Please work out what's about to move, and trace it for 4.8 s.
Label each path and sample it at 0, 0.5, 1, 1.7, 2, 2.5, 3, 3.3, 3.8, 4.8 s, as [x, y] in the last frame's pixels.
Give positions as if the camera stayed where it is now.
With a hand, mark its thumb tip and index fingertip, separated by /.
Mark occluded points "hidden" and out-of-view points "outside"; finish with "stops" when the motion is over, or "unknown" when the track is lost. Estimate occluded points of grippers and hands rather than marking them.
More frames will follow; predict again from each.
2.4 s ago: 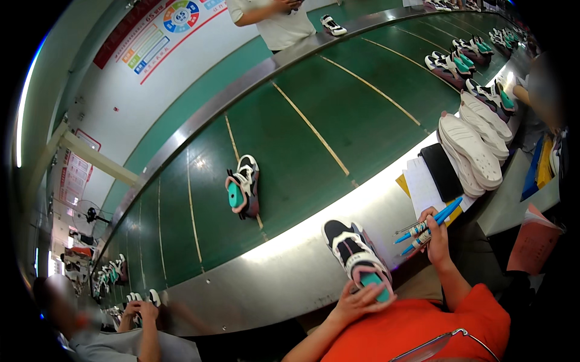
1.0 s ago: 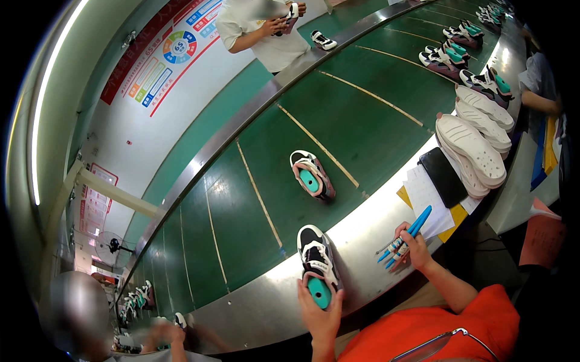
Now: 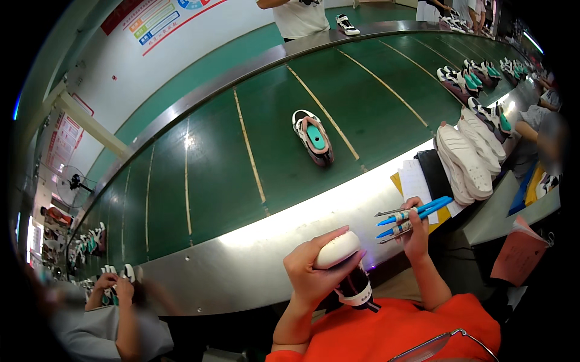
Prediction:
black, white and purple sneaker with teal insert: [348, 269] [350, 268] [350, 270] [351, 273] [355, 273] [316, 259] [316, 267] [304, 279] [306, 280] [294, 282]
bundle of blue pens and snips: [412, 218] [416, 279] [413, 281] [420, 276] [438, 278] [413, 262] [402, 262] [411, 274] [398, 310] [383, 320]
left hand: [357, 251]/[344, 231] [364, 251]/[348, 231] [367, 256]/[351, 235] [367, 263]/[354, 241] [369, 258]/[354, 238] [301, 217]/[278, 211] [343, 305]/[354, 317] [334, 309]/[304, 279] [341, 309]/[316, 276] [329, 312]/[306, 279]
right hand: [413, 211]/[410, 209] [407, 293]/[426, 276] [398, 289]/[424, 277] [402, 289]/[437, 265] [432, 284]/[449, 257] [419, 261]/[408, 257] [406, 258]/[395, 258] [420, 275]/[404, 269] [396, 322]/[382, 307] [376, 336]/[370, 316]

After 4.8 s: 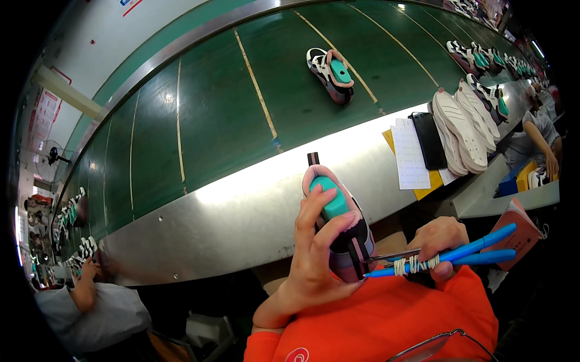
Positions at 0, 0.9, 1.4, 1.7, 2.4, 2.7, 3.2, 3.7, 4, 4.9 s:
black, white and purple sneaker with teal insert: [337, 223] [306, 229] [323, 235] [368, 209] [430, 23] stops
bundle of blue pens and snips: [437, 259] [427, 287] [451, 224] [438, 201] [417, 207] [390, 193] [376, 188] [373, 188] stops
left hand: [362, 260]/[353, 217] [355, 257]/[342, 214] [350, 271]/[354, 266] [356, 260]/[369, 268] [448, 295]/[478, 308] [465, 290]/[495, 325] [286, 160]/[278, 151] [286, 161]/[280, 156] stops
right hand: [432, 276]/[422, 256] [411, 309]/[406, 283] [462, 225]/[446, 214] [440, 193]/[431, 196] [419, 197]/[410, 204] [392, 181]/[382, 190] [377, 181]/[366, 190] [372, 180]/[363, 189] stops

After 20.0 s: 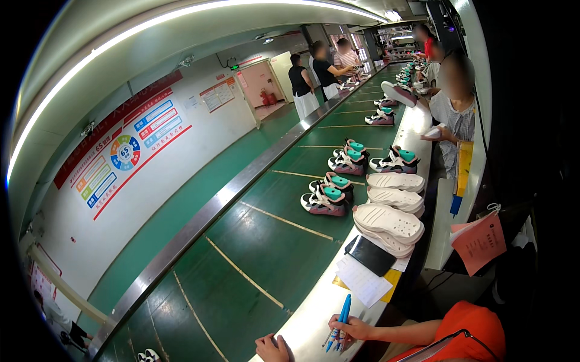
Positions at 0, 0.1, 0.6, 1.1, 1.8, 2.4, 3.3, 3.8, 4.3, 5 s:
bundle of blue pens and snips: [340, 323] [340, 323] [341, 323] [341, 323] [345, 322] [348, 322] [356, 320] [349, 322] [342, 326] [337, 329]
black, white and purple sneaker with teal insert: [152, 356] [152, 356] [152, 356] [152, 356] [152, 356] [152, 356] outside [161, 360] outside [273, 361]
left hand: [281, 338]/[270, 334] [281, 338]/[271, 333] [281, 338]/[271, 333] [281, 338]/[271, 334] [283, 338]/[276, 334] [283, 336]/[276, 334] outside [172, 358]/outside outside [247, 357]/[237, 354]
right hand: [334, 321]/[332, 328] [334, 321]/[333, 328] [334, 322]/[333, 328] [334, 322]/[333, 329] [339, 322]/[339, 327] [342, 317]/[343, 322] [354, 312]/[356, 316] [346, 315]/[348, 320] [337, 319]/[338, 327] [333, 325]/[332, 332]

